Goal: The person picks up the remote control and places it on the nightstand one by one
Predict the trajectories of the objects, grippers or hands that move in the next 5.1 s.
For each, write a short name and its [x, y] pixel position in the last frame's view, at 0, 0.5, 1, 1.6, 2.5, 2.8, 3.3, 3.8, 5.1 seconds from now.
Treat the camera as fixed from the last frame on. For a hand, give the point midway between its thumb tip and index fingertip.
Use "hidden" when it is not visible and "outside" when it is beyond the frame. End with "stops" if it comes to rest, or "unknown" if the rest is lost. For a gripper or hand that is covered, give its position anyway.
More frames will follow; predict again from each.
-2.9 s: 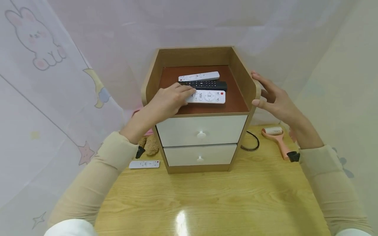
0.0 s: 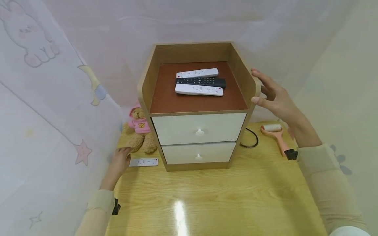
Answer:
white remote control: [143, 162] [143, 162] [144, 162] [144, 162] [140, 156] [139, 151] [137, 143] [133, 135] [121, 113]
left hand: [126, 151] [135, 158] [136, 162] [133, 164] [128, 161] [128, 156] [126, 150] [123, 142] [109, 119]

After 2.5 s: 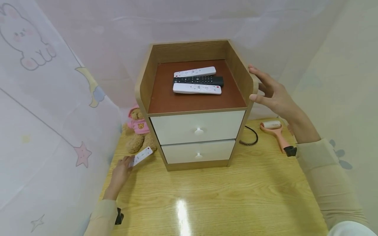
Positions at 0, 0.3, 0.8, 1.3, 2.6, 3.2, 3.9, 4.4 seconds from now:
white remote control: [140, 157] [139, 152] [136, 144] [132, 136] [119, 114] [111, 103] [126, 88] hidden
left hand: [128, 162] [128, 157] [126, 151] [122, 143] [107, 121] [99, 110] [108, 96] unknown

